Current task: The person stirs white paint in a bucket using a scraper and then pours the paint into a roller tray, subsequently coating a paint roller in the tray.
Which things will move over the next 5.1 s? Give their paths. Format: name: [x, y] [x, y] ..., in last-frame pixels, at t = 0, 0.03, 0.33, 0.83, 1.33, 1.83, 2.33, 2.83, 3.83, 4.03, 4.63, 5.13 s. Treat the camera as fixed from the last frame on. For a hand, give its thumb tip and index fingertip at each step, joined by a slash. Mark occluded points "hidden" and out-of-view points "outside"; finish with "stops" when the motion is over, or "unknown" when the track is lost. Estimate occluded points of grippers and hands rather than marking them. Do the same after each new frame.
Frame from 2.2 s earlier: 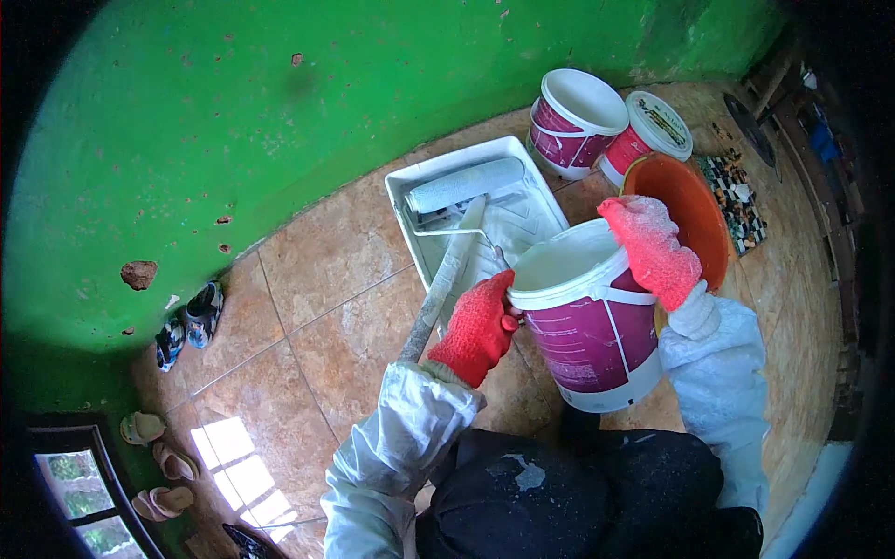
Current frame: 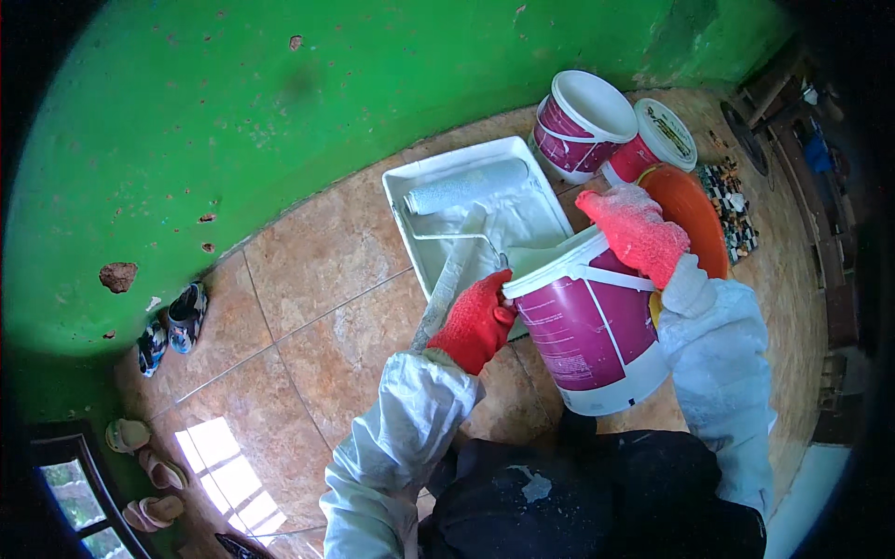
open magenta and white bucket of paint: [587, 324] [587, 324] [585, 321] [580, 303] [575, 288] [585, 302] [594, 310] [597, 327] [634, 339] [654, 342] [669, 309] [618, 290]
paintbrush with red-tipped handle: hidden hidden hidden hidden hidden hidden hidden [578, 294] [578, 294] [578, 294] [546, 263] [467, 244]
left hand: [506, 279]/[515, 282] [507, 280]/[516, 281] [504, 283]/[517, 271] [501, 279]/[518, 273] [504, 259]/[524, 254] [501, 277]/[518, 272] [510, 288]/[523, 293] [541, 299]/[536, 314] [584, 337]/[563, 318] [608, 345]/[584, 316] [639, 342]/[613, 306] [574, 343]/[539, 307]
right hand: [602, 216]/[590, 203] [601, 215]/[589, 202] [585, 206]/[581, 200] [559, 192]/[564, 190] [543, 181]/[551, 176] [560, 190]/[563, 187] [580, 209]/[575, 197] [643, 313]/[647, 309] [718, 287]/[709, 289] [726, 277]/[718, 275] [698, 290]/[695, 275] [607, 244]/[599, 226]

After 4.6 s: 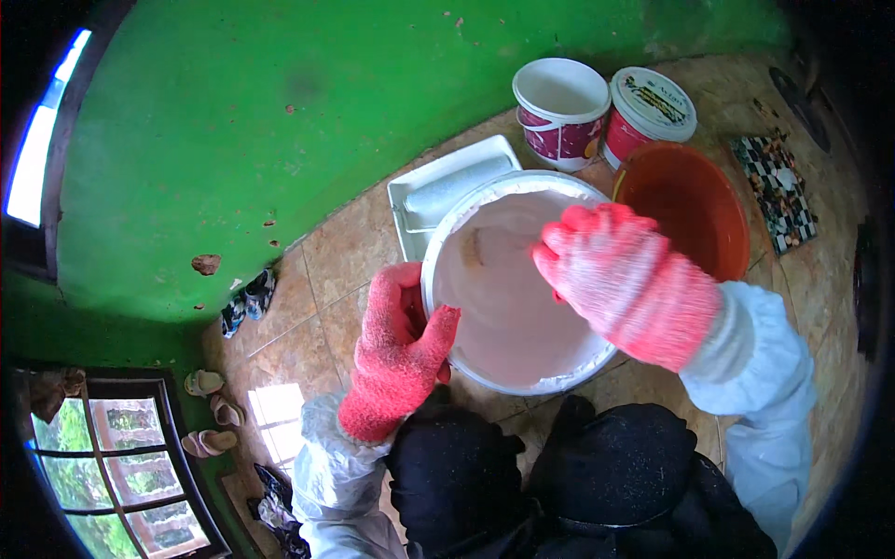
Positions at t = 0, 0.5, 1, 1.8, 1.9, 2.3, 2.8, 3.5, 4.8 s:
open magenta and white bucket of paint: [517, 284] [455, 264] [419, 176] [412, 153] [407, 147] [414, 121] [434, 117] [434, 119] [430, 110]
paintbrush with red-tipped handle: [478, 249] [433, 236] [420, 178] [487, 137] [491, 138] [511, 140] hidden hidden hidden
left hand: [451, 308]/[432, 276] [396, 301]/[373, 275] [352, 219]/[328, 193] [390, 196]/[369, 171] [394, 193]/[374, 167] [417, 185]/[408, 160] [437, 191]/[437, 168] [437, 199]/[449, 179] [433, 194]/[444, 170]
right hand: [577, 267]/[572, 250] [499, 227]/[491, 212] [442, 189]/[442, 174] [490, 158]/[502, 141] [493, 153]/[505, 138] [506, 151]/[521, 140] [520, 165]/[532, 156] [518, 170]/[524, 163] [512, 164]/[522, 162]

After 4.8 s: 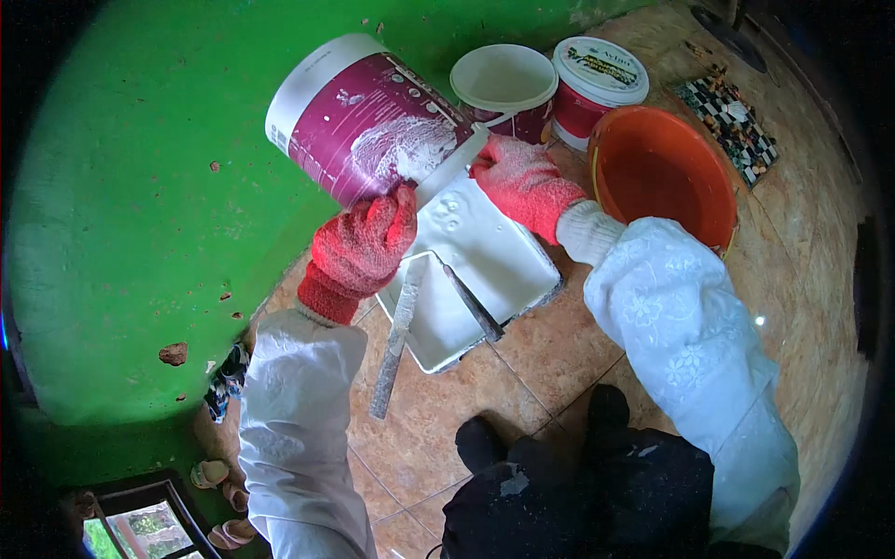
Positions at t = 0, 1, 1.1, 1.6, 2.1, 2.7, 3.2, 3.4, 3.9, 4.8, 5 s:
open magenta and white bucket of paint: [372, 126] [403, 163] [411, 172] [423, 189] [349, 204] [287, 334] [293, 326] [295, 317] stops
paintbrush with red-tipped handle: hidden [475, 130] [471, 130] [446, 138] [456, 140] [484, 212] [460, 210] [455, 212] [420, 230] [411, 181] [413, 183]
long flat paint-covered scraper: [399, 337] [399, 337] [399, 337] [399, 337] [399, 337] [399, 337] [399, 337] [399, 337] [403, 335] [383, 364] [376, 367]
left hand: [398, 222]/[405, 191] [379, 197]/[367, 160] [374, 193]/[360, 161] [352, 205]/[336, 195] [289, 249]/[284, 249] [259, 383]/[265, 382] [272, 372]/[279, 373] [273, 365]/[282, 364] [398, 387]/[397, 383] [374, 449]/[366, 440] [368, 461]/[360, 451]
right hand: [477, 167]/[486, 161] [486, 157]/[495, 153] [484, 156]/[494, 150] [488, 147]/[499, 137] [538, 156]/[530, 142] [503, 220]/[506, 213] [476, 215]/[479, 207] [466, 211]/[471, 204] [426, 215]/[435, 210] [407, 181]/[411, 167] [414, 179]/[413, 169]

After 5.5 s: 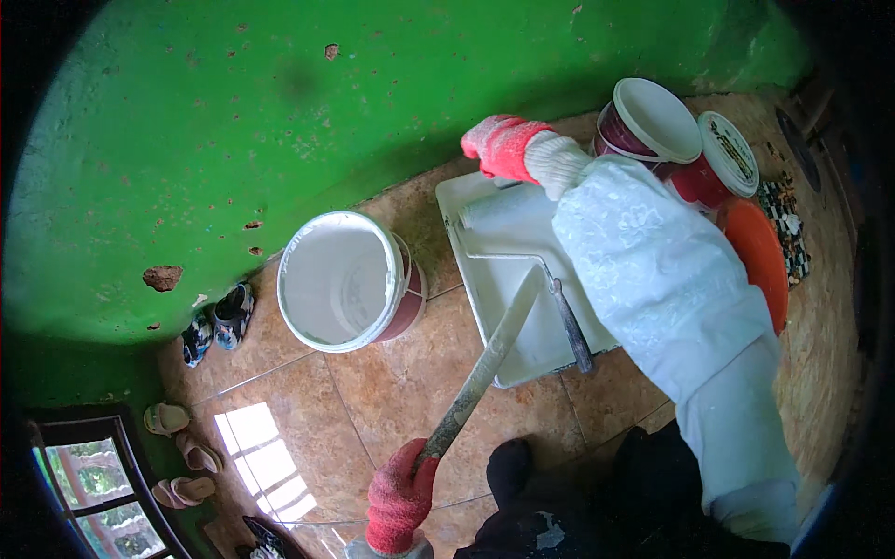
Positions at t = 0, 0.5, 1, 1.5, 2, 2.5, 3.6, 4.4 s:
paintbrush with red-tipped handle: [487, 179] [454, 182] stops
long flat paint-covered scraper: [484, 366] [477, 355] [489, 370] [480, 381] [485, 387] [474, 340] [472, 291] [472, 290]
paint roller with dark handle: [533, 256] [533, 256] [534, 246] [549, 266] [567, 280] [578, 293] [549, 315] [552, 316]
left hand: [434, 460]/[426, 446] [429, 444]/[422, 433] [443, 453]/[433, 444] [440, 464]/[431, 456] [443, 475]/[434, 467] [448, 406]/[440, 400] [438, 351]/[437, 349] [441, 353]/[440, 351]
right hand: [491, 172]/[475, 156] [493, 234]/[497, 206] [569, 329]/[584, 312] [599, 339]/[606, 330] [640, 361]/[634, 359] [652, 384]/[645, 370] [630, 392]/[622, 388] [642, 384]/[627, 408]

